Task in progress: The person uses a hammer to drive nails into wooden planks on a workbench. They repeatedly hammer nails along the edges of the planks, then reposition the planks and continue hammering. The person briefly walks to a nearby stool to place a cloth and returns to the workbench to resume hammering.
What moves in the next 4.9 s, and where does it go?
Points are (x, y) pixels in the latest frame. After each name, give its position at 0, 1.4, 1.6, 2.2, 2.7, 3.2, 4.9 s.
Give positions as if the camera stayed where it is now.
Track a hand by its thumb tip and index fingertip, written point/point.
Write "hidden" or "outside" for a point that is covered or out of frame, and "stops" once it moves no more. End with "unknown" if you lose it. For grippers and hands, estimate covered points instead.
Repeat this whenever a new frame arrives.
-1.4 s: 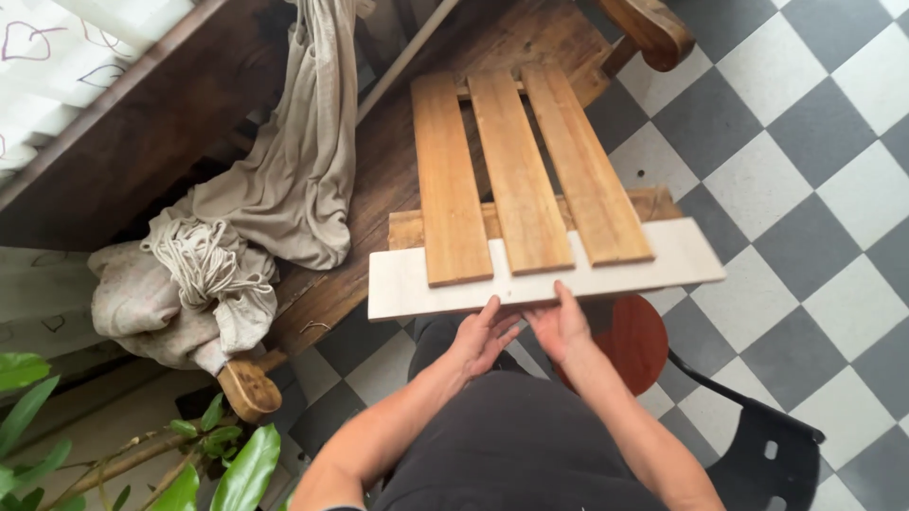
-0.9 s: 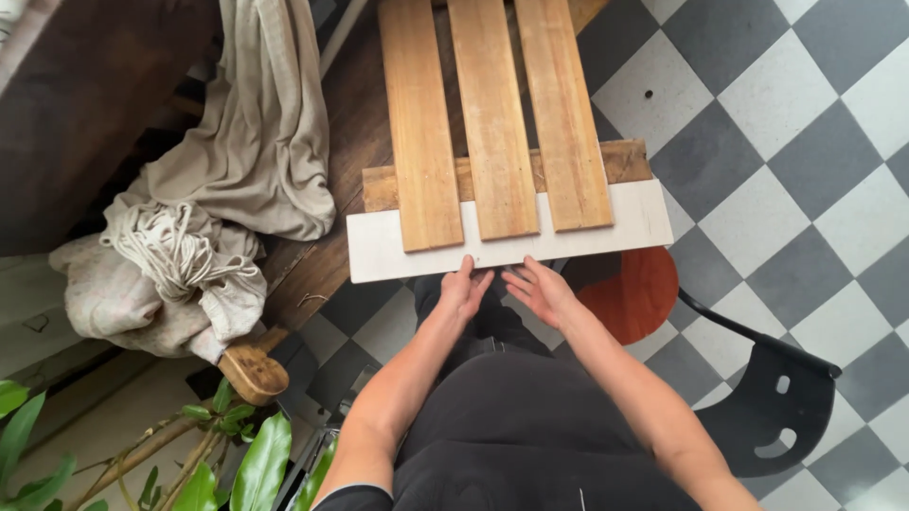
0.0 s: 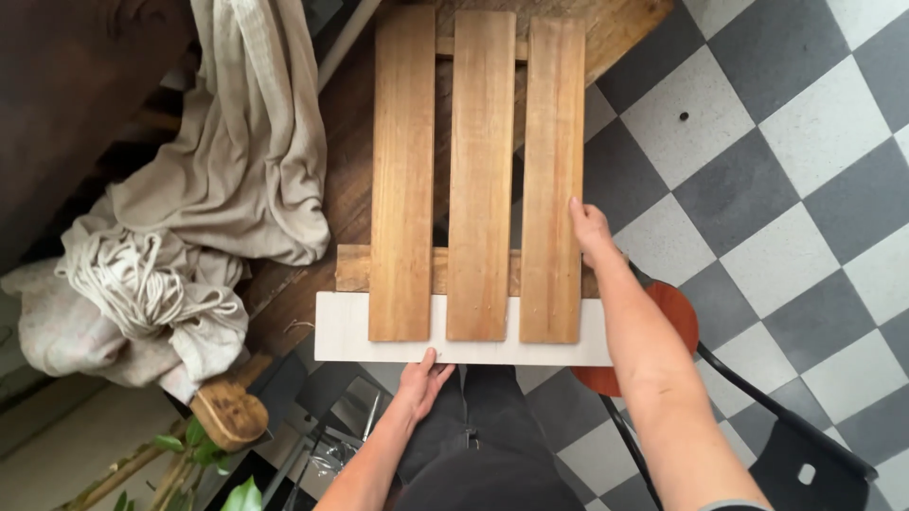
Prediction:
slatted wooden panel with white board: (480, 185) (466, 112) (463, 115) (460, 129) stops
left hand: (433, 347)/(432, 345) (434, 236)/(426, 203) (426, 236)/(427, 203) (446, 312)/(453, 296) (471, 312)/(467, 307) (562, 462)/(552, 440) outside
right hand: (571, 195)/(572, 208) (517, 195)/(542, 174) (530, 231)/(538, 207) (546, 458)/(554, 448) outside/(484, 494) outside outside

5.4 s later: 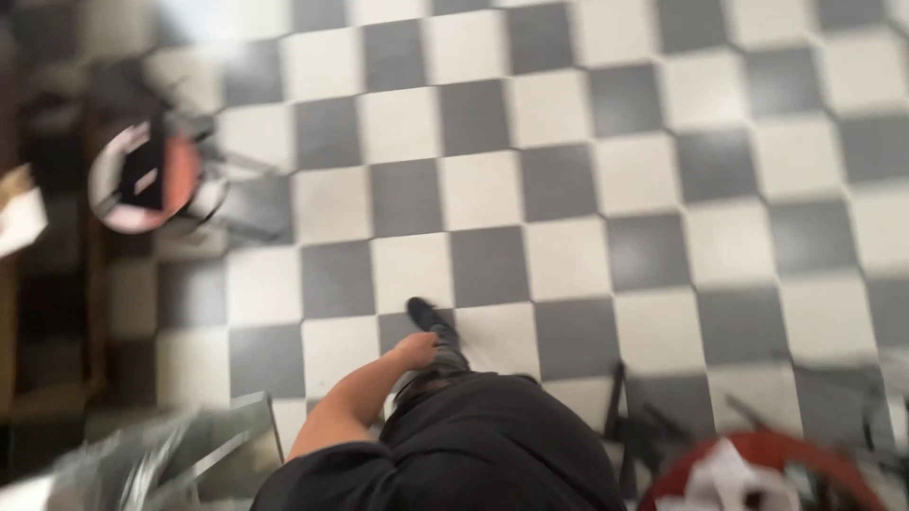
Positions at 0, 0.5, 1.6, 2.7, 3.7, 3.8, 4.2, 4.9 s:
claw hammer: (630, 374) (505, 181) outside outside outside outside outside outside
left hand: (438, 349)/(436, 347) (307, 326)/(313, 326) (245, 359)/(254, 359) (28, 277)/(38, 280) outside outside (25, 242)/(54, 242) (28, 244)/(52, 246)

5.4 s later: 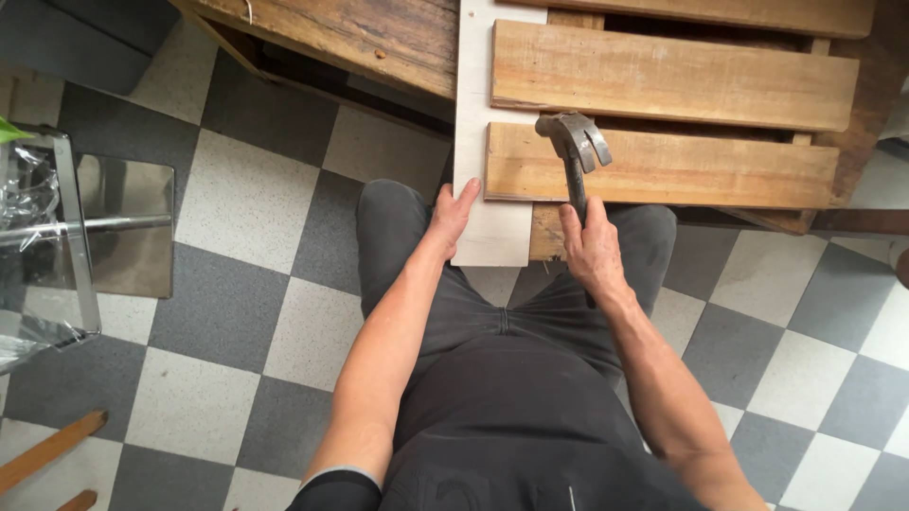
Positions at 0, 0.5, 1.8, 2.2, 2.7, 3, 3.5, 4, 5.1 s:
claw hammer: (574, 173) (595, 172) (558, 171) (589, 194) (602, 180) (555, 185) (553, 191) (611, 120) (583, 94)
left hand: (477, 178)/(467, 189) (477, 176)/(467, 189) (482, 175)/(470, 189) (478, 174)/(469, 188) (479, 175)/(469, 189) (479, 177)/(469, 189) (479, 172)/(470, 185) (471, 161)/(465, 171) (473, 159)/(467, 174)
right hand: (565, 208)/(575, 222) (568, 206)/(579, 209) (553, 207)/(570, 213) (569, 227)/(580, 229) (577, 225)/(590, 225) (555, 228)/(568, 227) (551, 227)/(564, 230) (600, 155)/(593, 157) (585, 117)/(585, 136)

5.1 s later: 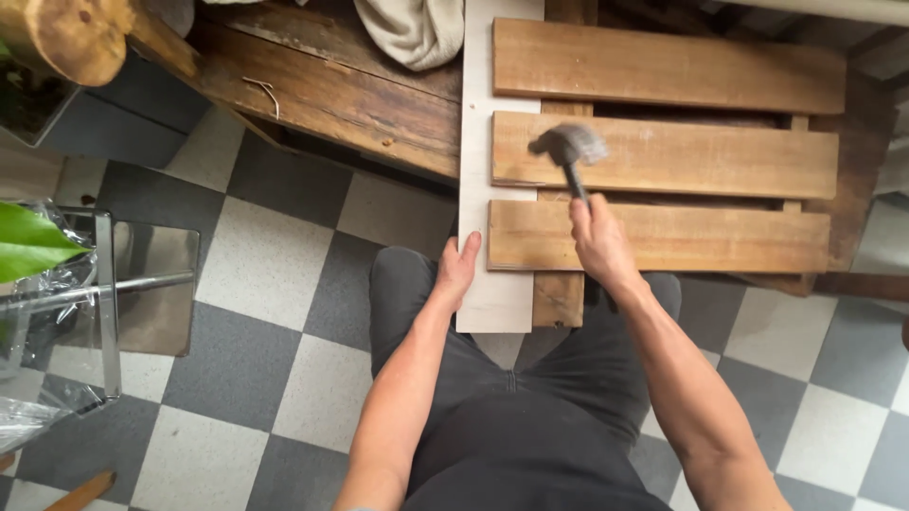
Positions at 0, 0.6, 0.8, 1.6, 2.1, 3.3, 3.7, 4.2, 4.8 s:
claw hammer: (572, 175) (583, 162) (560, 182) (590, 135) (584, 141) (661, 267) (656, 260) (662, 259) (610, 217)
left hand: (474, 228)/(469, 240) (476, 228)/(470, 240) (476, 229)/(471, 240) (476, 228)/(471, 241) (478, 230)/(470, 239) (555, 222)/(550, 164) (559, 198)/(547, 138) (555, 111)/(535, 60) (513, 146)/(500, 101)
right hand: (575, 196)/(578, 211) (584, 189)/(589, 206) (567, 205)/(577, 214) (585, 165)/(588, 181) (584, 168)/(593, 181) (656, 283)/(640, 295) (649, 280)/(635, 293) (649, 279)/(644, 297) (609, 238)/(604, 252)

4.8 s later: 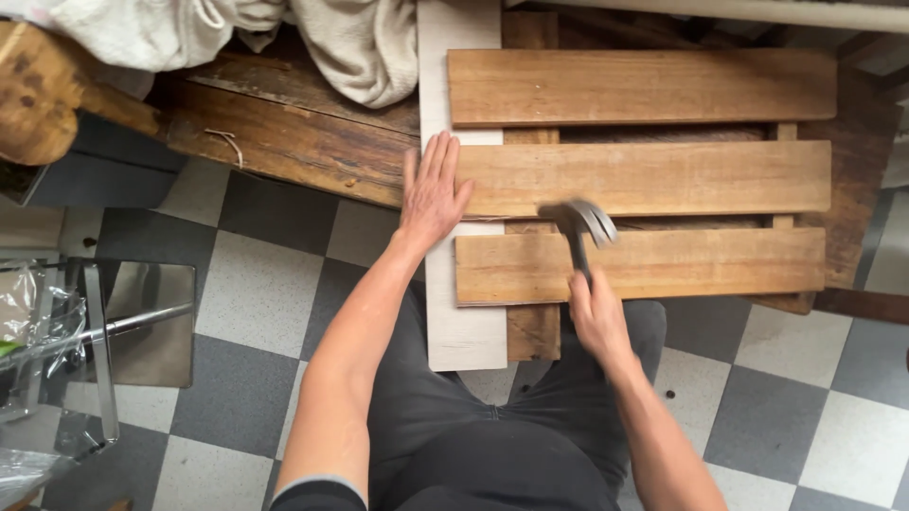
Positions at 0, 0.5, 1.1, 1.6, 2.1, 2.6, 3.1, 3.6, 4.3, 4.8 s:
claw hammer: (578, 251) (513, 117) (517, 111) (514, 128) (510, 115) (573, 185) (451, 151) (461, 101) (458, 151) (454, 152)
left hand: (475, 182)/(458, 139) (438, 220)/(417, 209) (444, 235)/(435, 242) (446, 240)/(431, 241) (444, 238)/(437, 244) (444, 235)/(438, 244) (437, 254)/(441, 271) stops
right hand: (576, 274)/(574, 287) (507, 142)/(521, 159) (524, 126)/(541, 145) (522, 145)/(543, 157) (512, 143)/(528, 153) (566, 209)/(553, 222) (454, 180)/(466, 196) (465, 147)/(481, 154) (460, 173)/(478, 183) (464, 169)/(482, 176)

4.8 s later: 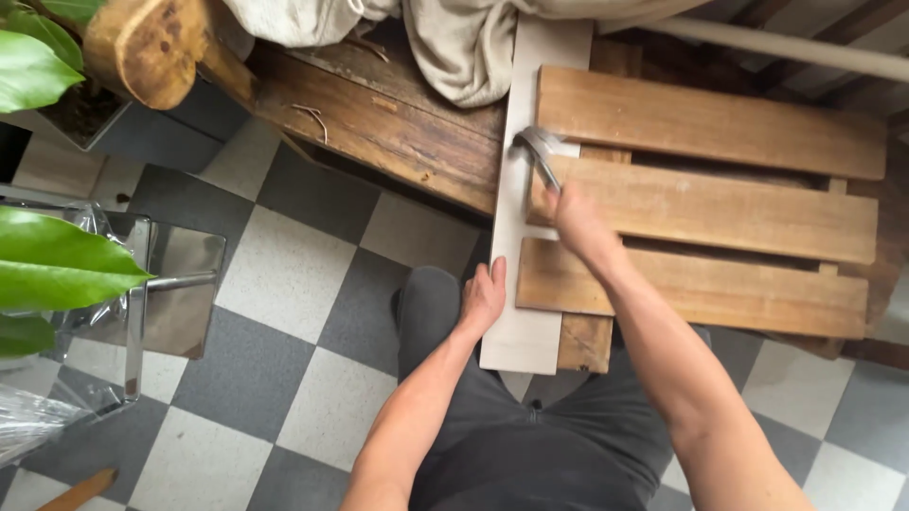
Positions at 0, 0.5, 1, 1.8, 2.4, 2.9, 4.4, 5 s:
claw hammer: (545, 168) (661, 254) (706, 376) (685, 361) (693, 360) (690, 360) (612, 333) (586, 327)
left hand: (501, 261)/(495, 280) (511, 246)/(493, 226) (519, 190)/(517, 152) (549, 314)/(565, 277) (579, 318)/(605, 278) (545, 319)/(560, 305) (503, 306)/(491, 316) (503, 306)/(491, 318)
right hand: (553, 185)/(567, 193) (656, 275)/(641, 285) (697, 388)/(684, 402) (674, 380)/(663, 386) (681, 377)/(667, 393) (679, 380)/(669, 395) (611, 362)/(625, 363) (589, 358)/(605, 363)

